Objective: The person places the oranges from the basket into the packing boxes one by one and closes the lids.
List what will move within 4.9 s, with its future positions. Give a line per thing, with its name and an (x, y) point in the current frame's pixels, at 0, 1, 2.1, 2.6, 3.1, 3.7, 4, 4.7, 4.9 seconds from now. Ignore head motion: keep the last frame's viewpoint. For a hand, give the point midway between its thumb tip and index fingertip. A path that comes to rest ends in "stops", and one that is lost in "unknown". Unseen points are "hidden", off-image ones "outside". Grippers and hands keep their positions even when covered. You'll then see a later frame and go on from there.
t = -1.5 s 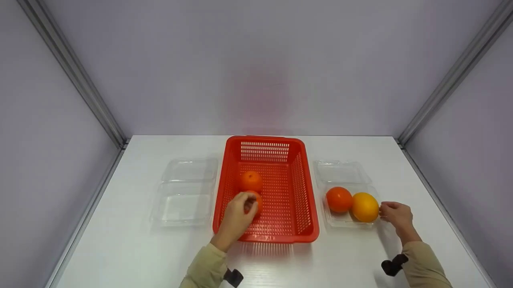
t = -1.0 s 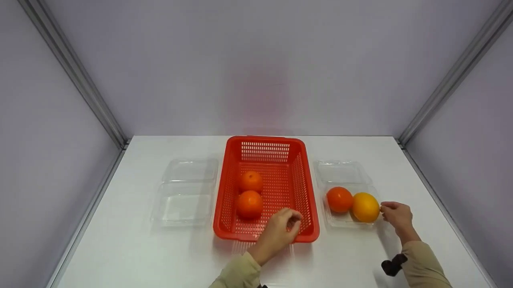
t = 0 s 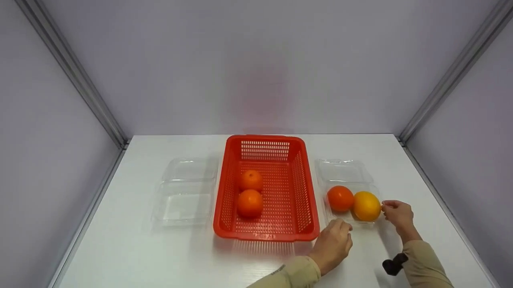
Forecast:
clear plastic clamshell box: (348, 193) (353, 194) (359, 198) (361, 199) (361, 199) (364, 195) (368, 196) stops
left hand: (350, 230) (342, 221) (336, 213) (337, 214) (337, 214) (339, 215) (341, 216) stops
right hand: (382, 203) (383, 198) (385, 197) (387, 195) (388, 193) (387, 191) (391, 192) (397, 188) (401, 186)

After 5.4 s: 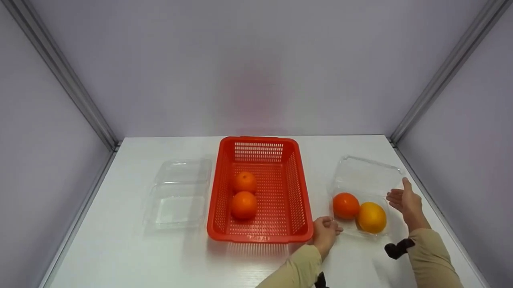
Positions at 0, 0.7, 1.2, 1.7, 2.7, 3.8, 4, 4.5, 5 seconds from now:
clear plastic clamshell box: (364, 199) (364, 199) (364, 199) (364, 201) (361, 207) stops
right hand: (394, 183) (397, 179) (396, 178) (396, 182) (399, 200) (389, 223) stops

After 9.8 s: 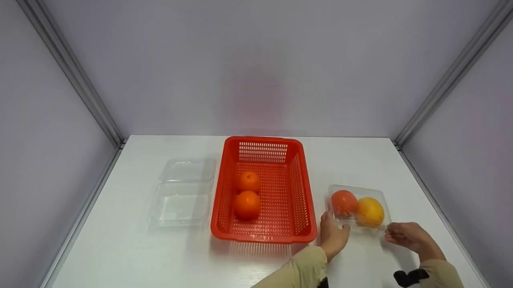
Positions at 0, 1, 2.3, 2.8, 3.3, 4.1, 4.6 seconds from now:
clear plastic clamshell box: (358, 208) (353, 198) (349, 191) stops
left hand: (341, 216) (348, 214) (323, 205) (315, 203) (306, 202) (297, 202) (287, 201)
right hand: (384, 227) (377, 214) (372, 206) (360, 210) (344, 208) (321, 207) (311, 205)

